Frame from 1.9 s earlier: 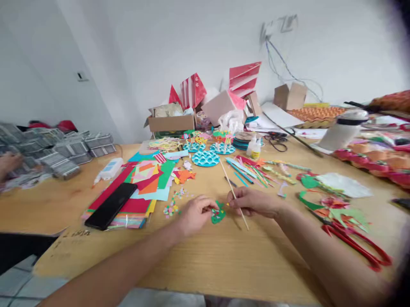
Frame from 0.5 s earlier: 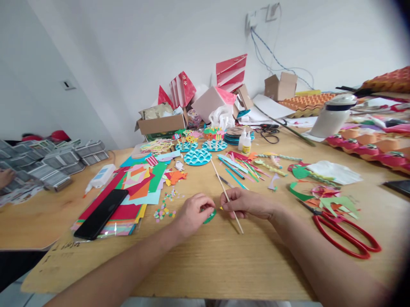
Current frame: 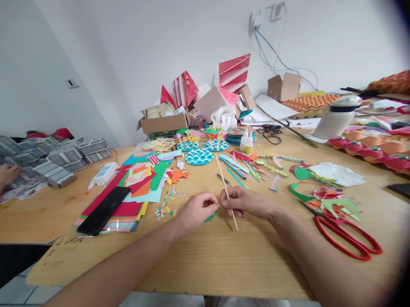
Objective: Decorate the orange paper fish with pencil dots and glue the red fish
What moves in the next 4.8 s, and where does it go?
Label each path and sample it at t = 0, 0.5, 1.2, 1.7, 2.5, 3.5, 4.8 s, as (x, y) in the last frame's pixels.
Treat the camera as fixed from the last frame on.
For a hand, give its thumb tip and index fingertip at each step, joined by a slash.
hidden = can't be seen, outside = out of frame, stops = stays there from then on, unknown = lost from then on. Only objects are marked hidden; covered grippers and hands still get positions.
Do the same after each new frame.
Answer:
thin wooden stick: (227, 193) (227, 178) (222, 181) (226, 178) (227, 177) (227, 179) (222, 181)
left hand: (216, 206)/(216, 209) (203, 228)/(208, 232) stops
right hand: (220, 203)/(224, 207) (213, 195)/(216, 205) (211, 198)/(215, 207) (214, 192)/(216, 202) (215, 189)/(217, 198) (214, 192)/(216, 200) (211, 195)/(215, 205)

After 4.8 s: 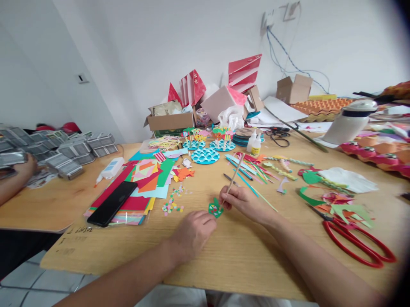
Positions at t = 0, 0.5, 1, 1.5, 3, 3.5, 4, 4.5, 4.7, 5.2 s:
thin wooden stick: (232, 181) (256, 168) (258, 170) (255, 177) (241, 182) (230, 197) (230, 201) (224, 203) (223, 203) (225, 198)
left hand: (212, 228)/(214, 232) (208, 222)/(212, 226) (191, 198)/(191, 202) (181, 199)/(184, 203) (218, 204)/(217, 207) (219, 204)/(216, 207) (210, 205)/(212, 209) (209, 224)/(213, 228) stops
right hand: (221, 194)/(223, 204) (245, 169)/(243, 178) (250, 173)/(250, 174) (256, 172)/(253, 175) (229, 184)/(232, 192) (220, 205)/(223, 205) (225, 210)/(226, 212) (222, 212)/(223, 217) (221, 212)/(223, 217) (222, 207)/(224, 210)

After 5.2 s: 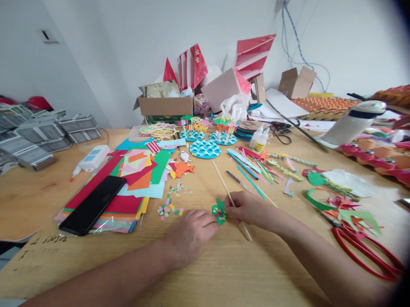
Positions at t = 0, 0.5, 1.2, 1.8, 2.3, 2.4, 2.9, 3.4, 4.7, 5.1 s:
thin wooden stick: (232, 200) (249, 179) (246, 182) (247, 182) (246, 184) (246, 184) (245, 184) (246, 184) (248, 183) (246, 185)
right hand: (228, 211)/(231, 215) (234, 193)/(233, 209) (233, 196)/(232, 211) (234, 196)/(233, 212) (233, 197)/(231, 212) (233, 197)/(231, 212) (231, 197)/(229, 212) (231, 198)/(229, 213) (233, 197)/(230, 210) (230, 200)/(228, 213)

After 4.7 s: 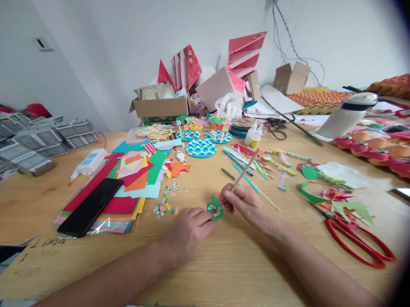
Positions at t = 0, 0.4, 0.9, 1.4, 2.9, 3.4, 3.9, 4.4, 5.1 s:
thin wooden stick: (239, 179) (237, 181) (241, 179) (243, 177) (246, 175) (237, 180) stops
right hand: (224, 193)/(222, 206) (221, 196)/(221, 209) (223, 194)/(221, 208) (226, 191)/(225, 205) (231, 184)/(228, 198) (222, 197)/(222, 211) stops

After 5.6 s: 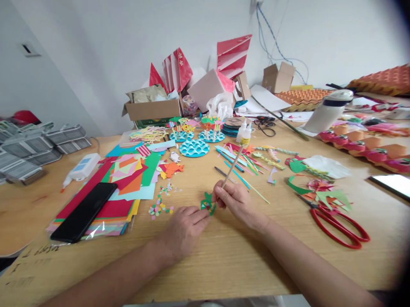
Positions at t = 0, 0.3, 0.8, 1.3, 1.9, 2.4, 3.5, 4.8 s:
thin wooden stick: (228, 175) (230, 173) (230, 175) (228, 175) (224, 177) (227, 176) (232, 174) (255, 173)
left hand: (203, 225)/(212, 220) (203, 224)/(212, 220) (203, 225)/(212, 220) (204, 223)/(212, 219) (203, 224)/(212, 220) (203, 225)/(213, 220) (202, 224)/(212, 219) (192, 211)/(199, 211)
right hand: (216, 188)/(215, 202) (215, 188)/(215, 202) (215, 189)/(214, 203) (214, 189)/(214, 203) (212, 192)/(213, 204) (216, 188)/(215, 201) (216, 187)/(213, 199) (230, 172)/(222, 175)

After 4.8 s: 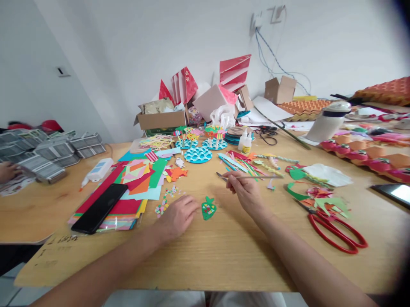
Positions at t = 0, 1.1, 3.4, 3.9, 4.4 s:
thin wooden stick: (251, 177) (214, 188) hidden hidden (223, 176)
green paper strawberry cutout with colored dots: (208, 209) (207, 204) (157, 154) (159, 160) (158, 160)
left hand: (194, 212)/(201, 211) (198, 211)/(197, 204) (156, 154)/(156, 155) (158, 157)/(158, 157) (159, 151)/(159, 151)
right hand: (229, 176)/(222, 179) (217, 200)/(210, 196) unknown

